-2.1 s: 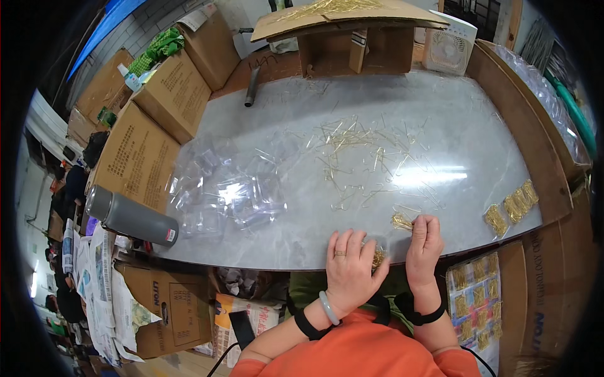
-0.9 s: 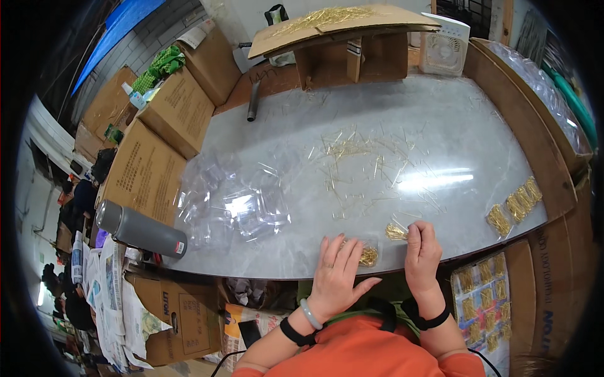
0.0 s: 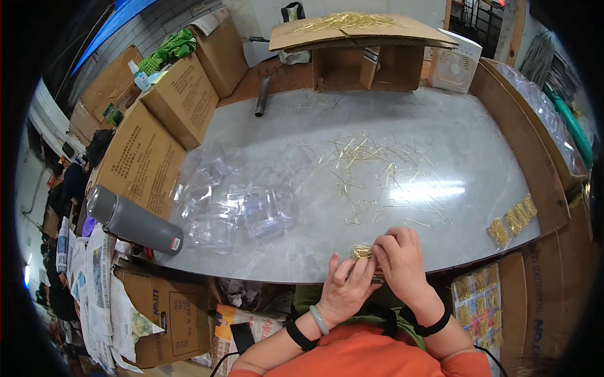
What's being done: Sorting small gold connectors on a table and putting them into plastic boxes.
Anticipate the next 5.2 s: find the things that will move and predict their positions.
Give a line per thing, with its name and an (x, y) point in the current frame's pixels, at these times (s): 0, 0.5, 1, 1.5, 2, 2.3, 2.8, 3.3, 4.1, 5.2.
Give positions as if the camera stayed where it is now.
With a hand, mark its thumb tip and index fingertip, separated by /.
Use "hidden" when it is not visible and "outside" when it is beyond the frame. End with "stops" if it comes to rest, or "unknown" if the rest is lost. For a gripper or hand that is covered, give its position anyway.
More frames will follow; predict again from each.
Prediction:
clear plastic box of gold connectors: (365, 268) (371, 267) (378, 267) (379, 266) (377, 255) (372, 256) (371, 250) (373, 255) (363, 256) (379, 252)
left hand: (374, 283)/(372, 259) (377, 283)/(372, 257) (375, 286)/(375, 262) (374, 287)/(378, 258) (375, 279)/(369, 246) (377, 277)/(368, 243) (377, 272)/(366, 239) (378, 276)/(369, 242) (358, 289)/(342, 230) (381, 270)/(369, 236)
right hand: (375, 248)/(378, 243) (375, 252)/(379, 248) (391, 256)/(397, 241) (387, 271)/(400, 249) (384, 266)/(399, 241) (380, 265)/(378, 244) (382, 251)/(378, 227) (380, 259)/(380, 238) (351, 276)/(362, 238) (378, 263)/(388, 233)

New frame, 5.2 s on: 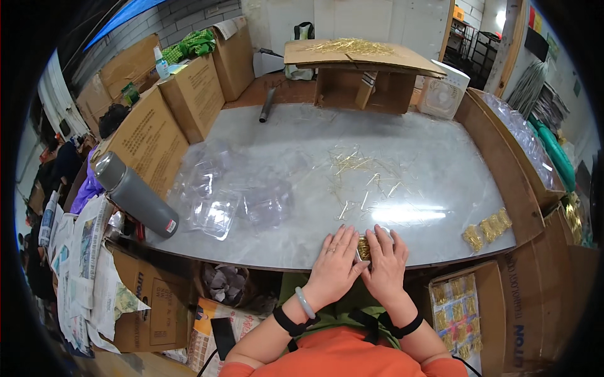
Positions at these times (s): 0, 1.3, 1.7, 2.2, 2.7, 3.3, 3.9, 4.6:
clear plastic box of gold connectors: (362, 248) (376, 245) (371, 247) (371, 254) (373, 254) (380, 251) (378, 255) (377, 255)
left hand: (364, 264)/(354, 233) (372, 262)/(373, 238) (366, 267)/(362, 222) (366, 276)/(367, 232) (368, 275)/(374, 238) (366, 280)/(376, 249) (367, 280)/(376, 249) (366, 279)/(375, 244)
right hand: (361, 259)/(371, 231) (379, 257)/(389, 230) (370, 266)/(378, 235) (367, 267)/(374, 239) (371, 266)/(374, 241) (372, 268)/(395, 239) (381, 268)/(385, 244) (378, 269)/(381, 240)

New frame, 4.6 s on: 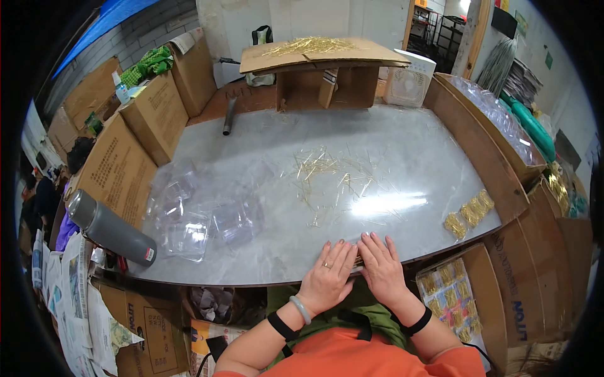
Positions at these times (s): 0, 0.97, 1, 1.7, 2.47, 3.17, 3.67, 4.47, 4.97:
clear plastic box of gold connectors: (358, 256) (364, 243) (365, 243) (368, 250) (364, 252) stops
left hand: (350, 281)/(353, 246) (354, 275)/(338, 232) (356, 274)/(341, 231) (364, 272)/(362, 238) (360, 273)/(359, 237) (362, 273)/(357, 232) (360, 274)/(358, 233) (362, 276)/(350, 228) (362, 274)/(351, 228)
right hand: (362, 269)/(359, 241) (364, 262)/(377, 228) (367, 261)/(382, 227) (387, 249)/(390, 236) (370, 257)/(376, 250) (373, 249)/(375, 244) (376, 246)/(377, 241) (365, 235)/(349, 220) (368, 238)/(363, 230)

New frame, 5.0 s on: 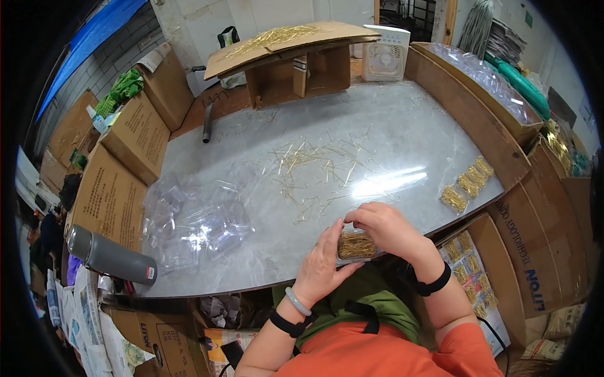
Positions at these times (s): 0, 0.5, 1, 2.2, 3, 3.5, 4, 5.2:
left hand: (358, 265)/(338, 218) (360, 263)/(350, 230) (359, 263)/(348, 231) (363, 271)/(351, 237) (354, 271)/(343, 223) (352, 270)/(337, 222) (348, 277)/(340, 239) (366, 271)/(355, 227)
right hand: (359, 226)/(351, 218) (379, 222)/(377, 208) (373, 251)/(378, 232) (370, 255)/(366, 245) (349, 261)/(357, 241) (346, 263)/(350, 244) (343, 277)/(351, 238) (364, 261)/(369, 217)

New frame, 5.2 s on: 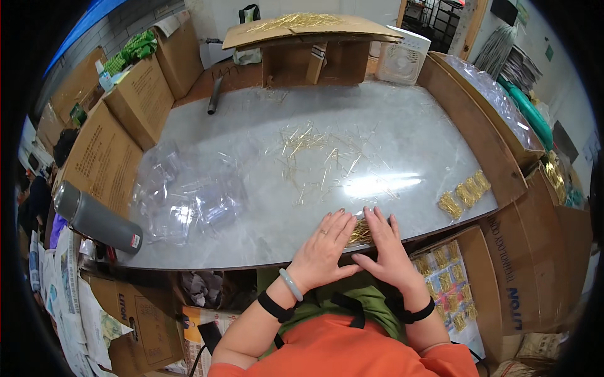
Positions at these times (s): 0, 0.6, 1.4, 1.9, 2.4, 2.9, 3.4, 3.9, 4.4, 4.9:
clear plastic box of gold connectors: (359, 232) (358, 232) (360, 235) (360, 234) (382, 225) (392, 228) (396, 225) (382, 230) (393, 230) (370, 248)
left hand: (358, 264)/(354, 218) (356, 264)/(352, 222) (356, 264)/(355, 218) (344, 268)/(347, 213) (344, 258)/(319, 197) (346, 257)/(326, 200) (345, 256)/(329, 201) (347, 258)/(333, 203) (348, 257)/(333, 203) (333, 240)/(326, 214)
right hand: (357, 254)/(369, 210) (375, 242)/(378, 220) (357, 248)/(369, 220) (343, 247)/(357, 218) (369, 237)/(379, 213) (375, 241)/(387, 215) (379, 240)/(389, 214) (371, 244)/(375, 220) (377, 240)/(387, 216) (357, 261)/(361, 236)

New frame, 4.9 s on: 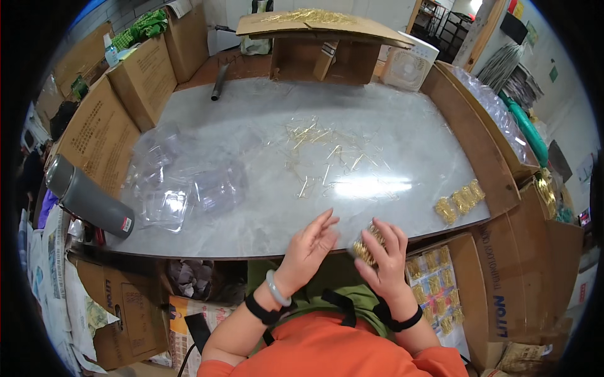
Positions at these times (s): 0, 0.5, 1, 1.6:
clear plastic box of gold connectors: (369, 246) (331, 288) (332, 300) (387, 250)
left hand: (334, 235)/(327, 209) (325, 281)/(337, 270) (329, 292)/(340, 281) (331, 249)/(363, 264)
right hand: (355, 259)/(361, 233) (332, 328)/(349, 261) (361, 276)/(359, 265) (410, 246)/(403, 248)

